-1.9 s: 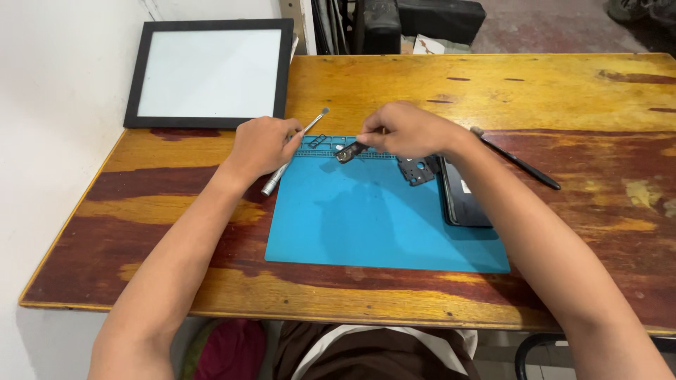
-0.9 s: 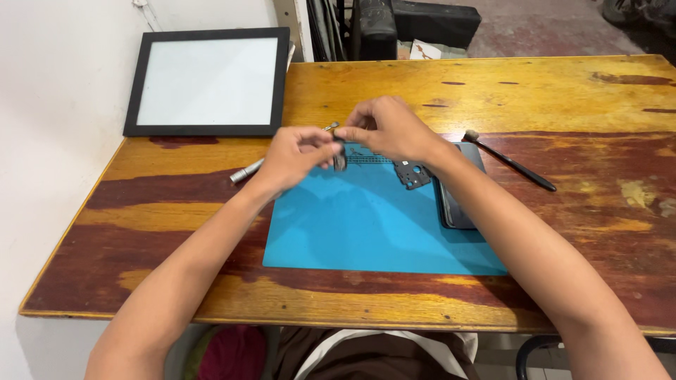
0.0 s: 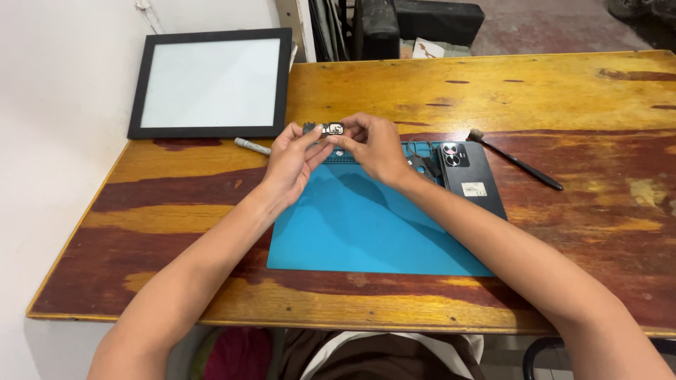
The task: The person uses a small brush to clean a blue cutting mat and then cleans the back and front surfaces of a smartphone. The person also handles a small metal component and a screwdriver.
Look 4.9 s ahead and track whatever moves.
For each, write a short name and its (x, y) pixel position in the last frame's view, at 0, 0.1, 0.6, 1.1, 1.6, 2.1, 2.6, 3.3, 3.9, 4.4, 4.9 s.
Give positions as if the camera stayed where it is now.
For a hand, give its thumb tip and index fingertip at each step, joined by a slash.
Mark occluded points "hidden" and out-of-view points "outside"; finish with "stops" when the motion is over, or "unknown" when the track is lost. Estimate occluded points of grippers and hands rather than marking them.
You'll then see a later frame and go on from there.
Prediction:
black cleaning brush: (517, 160) (517, 160) (517, 160) (517, 160) (517, 160) (517, 160) (517, 160) (516, 160) (426, 153) (368, 206) (354, 179)
small black and metal phone component: (324, 129) (325, 130) (328, 136) (334, 147) (321, 148) (333, 157) (341, 182) (321, 147) (319, 148) (315, 152) (311, 147)
left hand: (318, 127)/(307, 136) (318, 128)/(307, 137) (322, 133)/(311, 143) (326, 141)/(318, 148) (319, 145)/(312, 145) (332, 158)/(328, 151) (330, 196)/(335, 188) (317, 163)/(317, 156) (300, 156)/(305, 147) (317, 160)/(323, 144) (315, 156)/(316, 142)
right hand: (330, 139)/(340, 127) (329, 138)/(340, 129) (339, 130)/(341, 132) (346, 138)/(350, 142) (340, 167)/(342, 162) (349, 152)/(353, 146) (451, 143)/(459, 134) (510, 157)/(515, 149) (425, 166)/(415, 151) (394, 217)/(362, 204) (377, 191)/(355, 179)

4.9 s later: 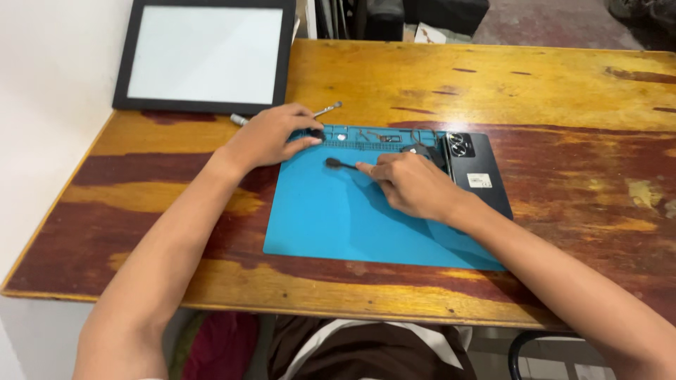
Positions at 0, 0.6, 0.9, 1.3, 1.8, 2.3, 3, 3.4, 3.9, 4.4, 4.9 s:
black cleaning brush: (372, 171) (345, 193) (340, 144) (328, 174) (313, 181) (318, 176) (305, 223) (316, 212) (337, 210) (350, 208) (364, 196)
silver screwdriver: (241, 120) (241, 120) (241, 120) (241, 120) (239, 138) (244, 159) (250, 163) stops
thin metal pry tool: (318, 114) (306, 112) stops
left hand: (318, 144)/(318, 129) (315, 145)/(317, 128) (310, 143)/(317, 128) (306, 138)/(314, 127) (241, 150)/(247, 134) (279, 143)/(264, 142) (294, 166)/(269, 139) (294, 158)/(269, 143) stops
right hand: (381, 183)/(359, 169) (373, 201)/(344, 187) (362, 153)/(340, 136) (352, 180)/(330, 172) (340, 189)/(314, 179) (331, 184)/(306, 169) (344, 227)/(306, 220) (350, 220)/(319, 205) (367, 225)/(330, 201) (370, 212)/(339, 194) (376, 209)/(349, 181)

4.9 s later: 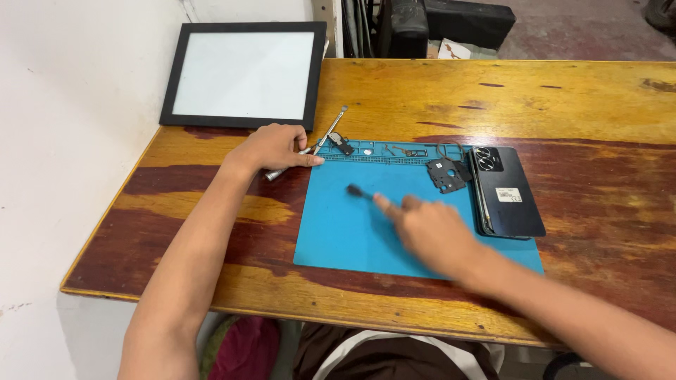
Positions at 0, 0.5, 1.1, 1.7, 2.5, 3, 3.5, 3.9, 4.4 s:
black cleaning brush: (387, 206) (384, 184) (370, 175) (350, 182) (354, 167) (422, 175) (415, 176) (393, 200) (395, 182)
left hand: (321, 167)/(298, 154) (321, 168)/(297, 152) (321, 156)/(296, 153) (320, 153)/(294, 153) stops
right hand: (399, 220)/(373, 192) (393, 201)/(385, 174) (379, 187)/(367, 168) (358, 194)/(341, 179) (359, 177)/(349, 164) (425, 184)/(426, 172) (420, 184)/(417, 175) (400, 203)/(394, 194) (403, 191)/(400, 182)

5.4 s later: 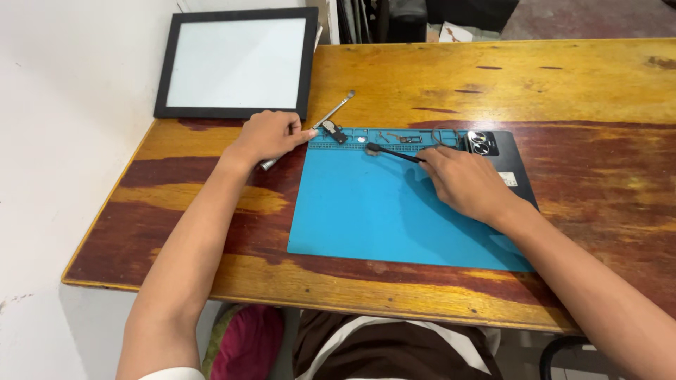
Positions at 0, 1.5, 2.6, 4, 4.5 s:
black cleaning brush: (414, 158) (382, 227) (365, 209) (412, 196) (446, 179)
right hand: (423, 169)/(423, 156) (400, 236)/(373, 235) (378, 219)/(360, 202) (422, 198)/(410, 193) (452, 164)/(472, 178)

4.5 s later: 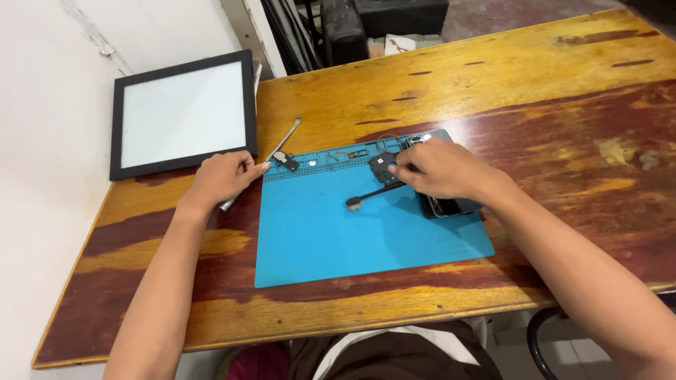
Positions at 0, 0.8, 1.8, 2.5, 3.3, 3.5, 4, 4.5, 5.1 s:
black cleaning brush: (391, 187) (396, 194) (374, 248) (365, 232) (381, 183) (353, 244) (370, 201) (389, 180) (388, 191)
right hand: (391, 173)/(414, 181) (402, 178)/(421, 181) (375, 227)/(395, 222) (370, 211)/(384, 213) (374, 174)/(398, 180) (355, 234)/(379, 241) (368, 206)/(382, 207) (394, 185)/(374, 174) (400, 198)/(372, 190)

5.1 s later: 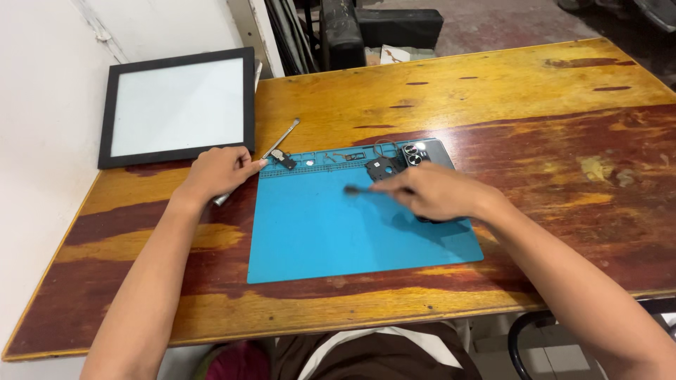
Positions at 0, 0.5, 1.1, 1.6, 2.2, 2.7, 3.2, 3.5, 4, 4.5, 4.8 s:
black cleaning brush: (389, 191) (440, 125) (440, 130) (471, 125) (477, 125) (416, 147) (455, 134) (479, 129) (437, 184) (441, 165) (440, 181)
black smartphone: (433, 177) (441, 180) (458, 183) (485, 175) (487, 171) (491, 179) stops
black plastic motherboard cover: (383, 169) (383, 169) (383, 169) (383, 169) (383, 169) (387, 177) (449, 152) (454, 149) stops
right hand: (400, 199)/(372, 190) (410, 163)/(458, 134) (425, 186)/(460, 140) (454, 176)/(487, 140) (454, 169)/(495, 126) (409, 163)/(431, 160) (458, 148)/(467, 138) (477, 121)/(496, 133) (441, 186)/(461, 190) (450, 167)/(443, 161) (454, 183)/(444, 184)

